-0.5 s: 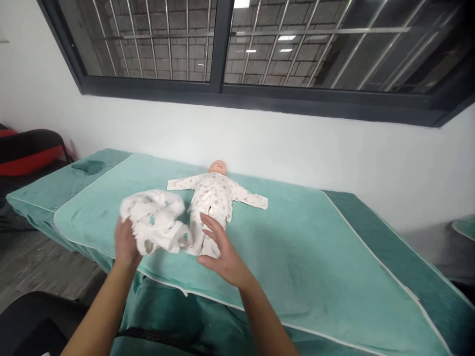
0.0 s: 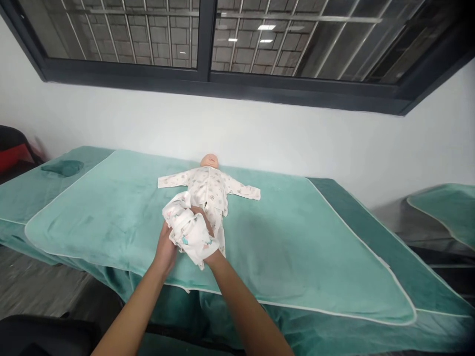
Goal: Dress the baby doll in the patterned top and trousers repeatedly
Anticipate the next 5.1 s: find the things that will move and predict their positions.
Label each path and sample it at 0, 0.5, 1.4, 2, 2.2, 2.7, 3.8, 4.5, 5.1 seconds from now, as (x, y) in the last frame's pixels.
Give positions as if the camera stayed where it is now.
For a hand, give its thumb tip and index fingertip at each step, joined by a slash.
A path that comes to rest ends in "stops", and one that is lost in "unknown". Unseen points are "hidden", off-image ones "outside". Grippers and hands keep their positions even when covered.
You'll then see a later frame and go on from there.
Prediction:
white baby top with teal print: (189, 229) (245, 221) (259, 220) stops
left hand: (182, 221)/(179, 210) (183, 200)/(185, 199) (205, 172)/(210, 168) (205, 172)/(212, 168) (205, 172)/(211, 169) (208, 176)/(210, 176) (209, 185)/(211, 185) (212, 187)/(210, 188) (200, 179)/(198, 177)
right hand: (183, 221)/(182, 208) (246, 219)/(244, 208) (210, 170)/(213, 171) (216, 170)/(212, 168) (214, 169)/(212, 168) (212, 168)/(214, 176) (212, 177)/(212, 182) (213, 178)/(212, 182) (225, 183)/(228, 183)

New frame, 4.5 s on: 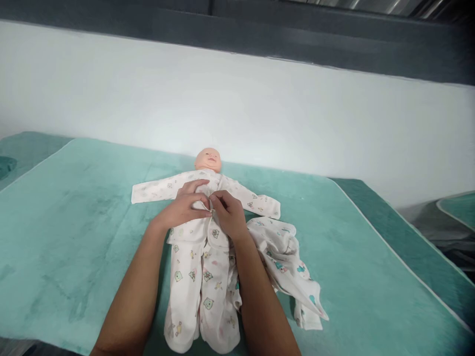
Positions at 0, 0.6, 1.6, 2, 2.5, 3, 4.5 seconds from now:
baby doll: (206, 196) (206, 196) (206, 196) (206, 196) (206, 196) (206, 196) (218, 199)
white baby top with pastel print: (205, 210) (191, 209) (223, 209) (227, 212) (238, 224) (237, 217) (182, 208)
left hand: (212, 213)/(209, 212) (192, 196)/(188, 193) (180, 184)/(188, 178) (174, 183)/(179, 175) (178, 180)/(179, 175) (166, 177)/(169, 178) (163, 179)/(166, 177)
right hand: (213, 197)/(211, 202) (232, 204)/(236, 199) (247, 241)/(245, 226) (226, 188)/(222, 181) (230, 185)/(223, 177) (241, 180)/(236, 176) (209, 176)/(204, 171)

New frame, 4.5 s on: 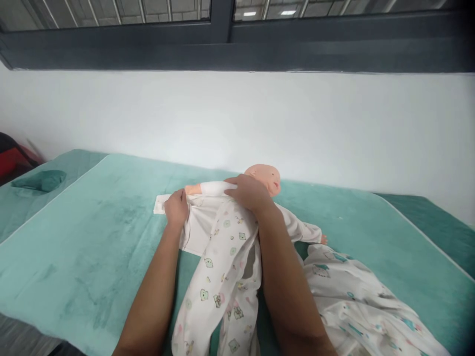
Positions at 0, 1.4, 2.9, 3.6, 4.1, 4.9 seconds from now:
baby doll: (237, 214) (226, 210) (215, 211) (210, 214) stops
white baby top with pastel print: (200, 222) (261, 232) (264, 232) (272, 244) stops
white baby trousers with pastel print: (221, 282) (221, 282) (221, 282) (216, 291) (216, 299) (212, 315)
left hand: (183, 191)/(185, 189) (186, 190)/(186, 193) (246, 208)/(250, 200) (212, 212)/(207, 208) (196, 220)/(193, 226) (192, 284)/(190, 252)
right hand: (228, 190)/(223, 185) (274, 212)/(267, 202) (292, 206)/(292, 197) (221, 216)/(227, 207) (233, 227)/(245, 238) (231, 279)/(235, 262)

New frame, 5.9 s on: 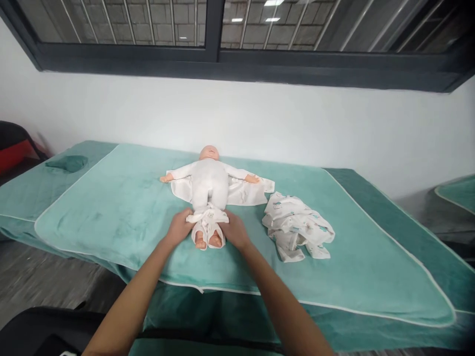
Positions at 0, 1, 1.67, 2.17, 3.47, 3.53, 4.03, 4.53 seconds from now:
baby doll: (209, 178) (209, 178) (209, 178) (209, 178) (209, 178) (207, 176) (157, 163) (154, 165)
white baby top with pastel print: (242, 191) (242, 191) (242, 191) (242, 191) (242, 191) (242, 191) (242, 191) (218, 189)
white baby trousers with pastel print: (208, 225) (209, 243) (200, 244) (198, 229) (183, 224) (183, 224) (183, 224) (182, 217)
left hand: (197, 216)/(191, 219) (197, 215)/(196, 227) (189, 225)/(176, 221) (172, 193)/(157, 192) (206, 181)/(210, 181) (203, 176)/(206, 178) (150, 164)/(155, 169) (171, 208)/(184, 194)
right hand: (218, 216)/(215, 215) (222, 225)/(224, 234) (214, 220)/(220, 213) (217, 186)/(232, 184) (212, 155)/(220, 157) (209, 153)/(217, 155) (164, 143)/(173, 143) (212, 176)/(214, 173)

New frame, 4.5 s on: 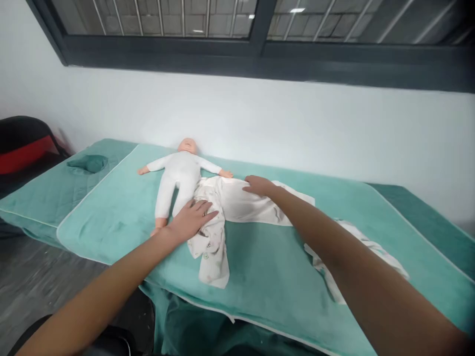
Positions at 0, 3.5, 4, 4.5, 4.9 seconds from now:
white baby trousers with pastel print: (211, 233) hidden hidden hidden outside
white baby top with teal print: (360, 249) (319, 240) (375, 222) (363, 185) (283, 189)
right hand: (242, 186)/(244, 183) (391, 262)/(376, 258) outside outside outside

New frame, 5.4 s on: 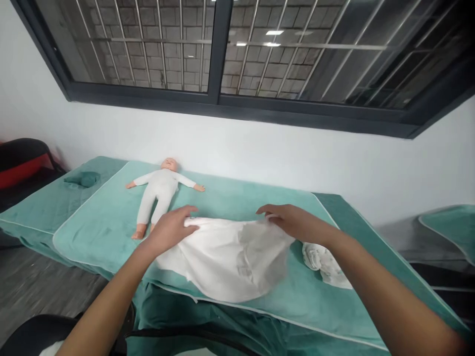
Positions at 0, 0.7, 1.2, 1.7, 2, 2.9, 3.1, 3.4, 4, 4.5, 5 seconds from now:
white baby top with teal print: (226, 255) (209, 255) (218, 242) (220, 232) (219, 226) (219, 218) (219, 219) (220, 219) (222, 224) stops
left hand: (193, 221)/(196, 212) (194, 224)/(197, 223) (184, 219)/(185, 218) unknown
right hand: (271, 216)/(257, 214) (234, 228)/(224, 224) (267, 233)/(262, 222) (226, 220)/(223, 213) (231, 212)/(229, 206) (224, 214)/(219, 209) (237, 234)/(230, 224) (249, 246)/(242, 237) (267, 228)/(268, 228) (284, 214)/(284, 210) (266, 218)/(263, 214)

